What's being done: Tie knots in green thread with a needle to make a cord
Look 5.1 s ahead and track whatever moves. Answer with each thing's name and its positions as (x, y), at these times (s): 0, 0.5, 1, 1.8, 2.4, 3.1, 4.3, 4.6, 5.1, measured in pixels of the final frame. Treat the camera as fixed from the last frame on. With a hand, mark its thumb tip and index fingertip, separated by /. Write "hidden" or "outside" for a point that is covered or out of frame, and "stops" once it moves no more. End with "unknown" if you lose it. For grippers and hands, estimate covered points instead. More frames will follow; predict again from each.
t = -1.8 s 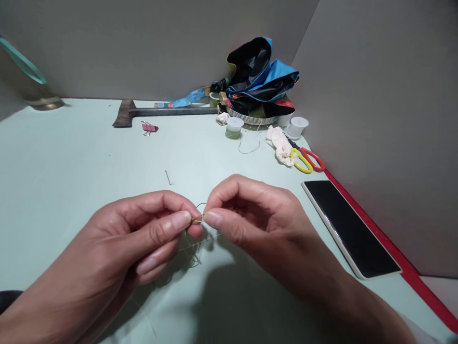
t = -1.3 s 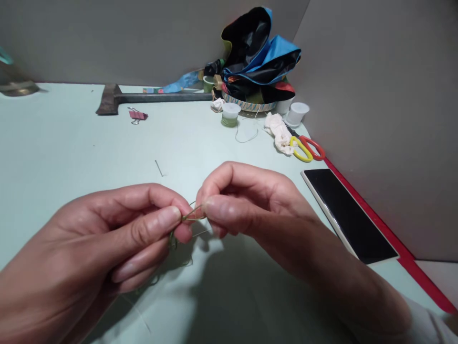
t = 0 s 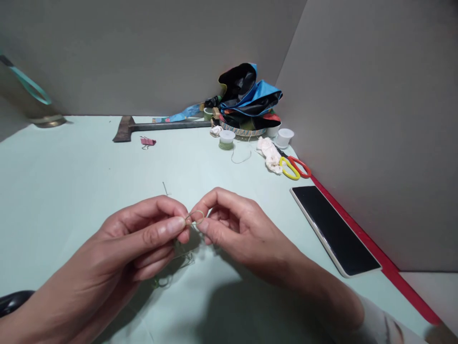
green thread cord: (189, 226) (188, 225) (169, 209) (180, 218) (187, 227) (188, 228) (203, 240) (204, 241) (202, 252)
left hand: (193, 216)/(182, 229) (201, 210)/(192, 222) (196, 212)/(171, 205) (188, 210)/(177, 214) (175, 222)/(186, 235) (173, 222)/(189, 239) (206, 234)/(202, 256) (219, 251)/(203, 253) unknown
right hand: (184, 229)/(190, 225) (188, 217)/(194, 228) (187, 235)/(188, 246) (211, 216)/(201, 234) (192, 223)/(198, 204) (179, 235)/(186, 213) (208, 193)/(216, 203) (207, 193)/(220, 205) (200, 198)/(213, 207)

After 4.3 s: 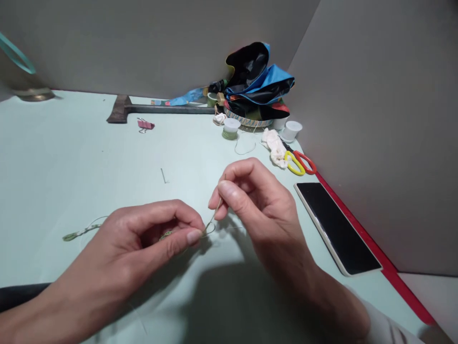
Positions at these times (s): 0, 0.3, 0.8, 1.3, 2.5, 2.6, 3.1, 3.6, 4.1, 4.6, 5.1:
green thread cord: (204, 232) (205, 234) (202, 245) (206, 254) (186, 219) (186, 220) (185, 220) (194, 223) (189, 219) (188, 224) (182, 214)
left hand: (207, 226)/(201, 249) (221, 246)/(204, 247) unknown
right hand: (211, 182)/(221, 194) (210, 182)/(224, 196) (201, 187)/(215, 197) (195, 192)/(214, 192) (186, 216)/(211, 241) (187, 214)/(210, 237) (190, 210)/(209, 233) (192, 207)/(208, 227) (208, 205)/(185, 226) (202, 210)/(194, 228) (200, 241)/(187, 261)

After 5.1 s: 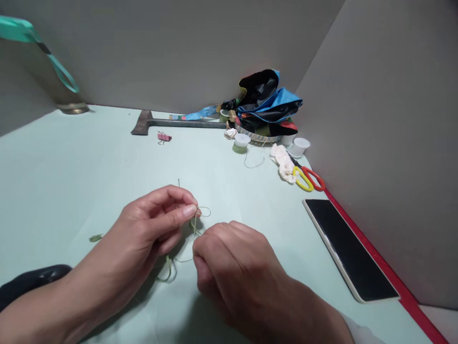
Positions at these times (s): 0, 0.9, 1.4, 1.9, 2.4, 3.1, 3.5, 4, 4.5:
green thread cord: (195, 222) (209, 232) (206, 246) (203, 220) (207, 229) (207, 222) (207, 221) (208, 227) (207, 232)
left hand: (214, 219)/(197, 211) (215, 224)/(209, 228) (207, 233)/(204, 245) (236, 193)/(224, 197) (218, 219)/(203, 240) (219, 213)/(203, 230) (215, 221)/(202, 230) (214, 231)/(198, 237) (224, 230)/(200, 241)
right hand: (211, 251)/(197, 269) (206, 217)/(215, 231) (203, 219)/(219, 231) (192, 236)/(206, 241) (211, 222)/(217, 223) (230, 180)/(241, 188) (203, 215)/(219, 216) (188, 232)/(204, 217) (185, 251)/(196, 230)

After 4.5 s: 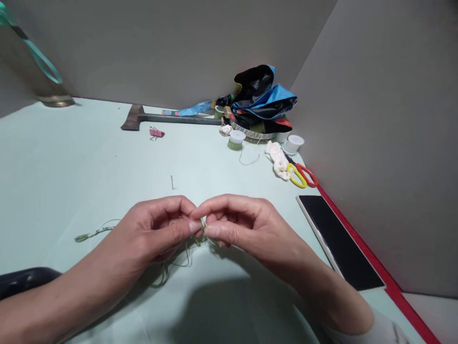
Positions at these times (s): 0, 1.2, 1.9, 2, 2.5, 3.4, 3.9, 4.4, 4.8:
green thread cord: (203, 229) (203, 230) (204, 233) (203, 229) (197, 231) (208, 230) (209, 248) (194, 239) (200, 227)
left hand: (220, 227)/(195, 238) (210, 232)/(197, 233) (208, 230)/(200, 240) (204, 229)/(198, 240) (209, 232)/(197, 239) (208, 224)/(195, 236) (211, 259)/(199, 265) (220, 229)/(202, 239) (226, 213)/(207, 224)
right hand: (179, 249)/(191, 228) (189, 249)/(201, 216) (194, 235)/(202, 228) (197, 230)/(203, 232) (193, 226)/(202, 236) (198, 216)/(225, 218) (201, 206)/(224, 210) (192, 226)/(207, 227) (201, 222)/(217, 235)

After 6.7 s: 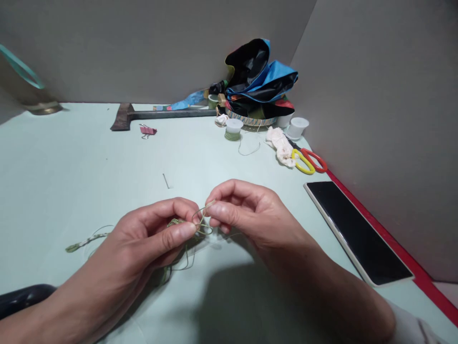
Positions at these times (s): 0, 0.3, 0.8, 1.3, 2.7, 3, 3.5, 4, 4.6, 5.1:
green thread cord: (198, 226) (197, 224) (195, 225) (191, 220) (190, 219) (193, 221) (193, 219) (196, 222) (202, 227) (195, 222)
left hand: (219, 228)/(195, 235) (220, 218)/(200, 225) (214, 209)/(199, 232) (208, 211)/(197, 223) (215, 203)/(198, 224) (205, 198)/(195, 224) (208, 216)/(195, 228) (216, 219)/(199, 227) (217, 225)/(204, 230) (208, 212)/(195, 230)
right hand: (177, 218)/(208, 210) (173, 227)/(205, 217) (175, 230)/(202, 234) (162, 275)/(194, 221) (199, 265)/(204, 266) (214, 262)/(199, 258) (191, 225)/(204, 230) (199, 217)/(208, 231) (197, 213)/(209, 226) (212, 200)/(216, 206)

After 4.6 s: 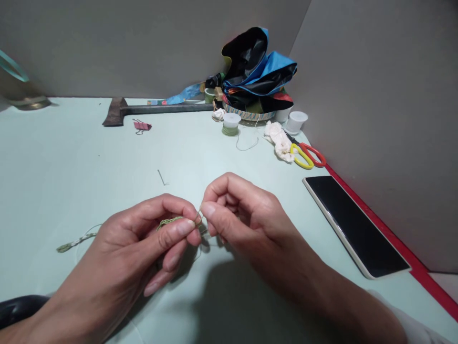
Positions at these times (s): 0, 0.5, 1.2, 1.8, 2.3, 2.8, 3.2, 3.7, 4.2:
green thread cord: (198, 224) (191, 219) (193, 219) (191, 214) (195, 220) (191, 215) (192, 218) (192, 220) (195, 223)
left hand: (214, 222)/(201, 227) (204, 208)/(191, 227) (216, 218)/(191, 233) (212, 216)/(191, 229) (205, 206)/(194, 230) (207, 217)/(187, 225) (208, 220)/(189, 226) (209, 223)/(193, 228) (211, 223)/(193, 232)
right hand: (193, 209)/(205, 223) (209, 196)/(213, 202) (186, 234)/(208, 250) (189, 208)/(200, 214) (199, 192)/(222, 178) (197, 212)/(196, 208) (189, 218)/(196, 196) (177, 226)/(191, 194) (185, 225)/(188, 219)

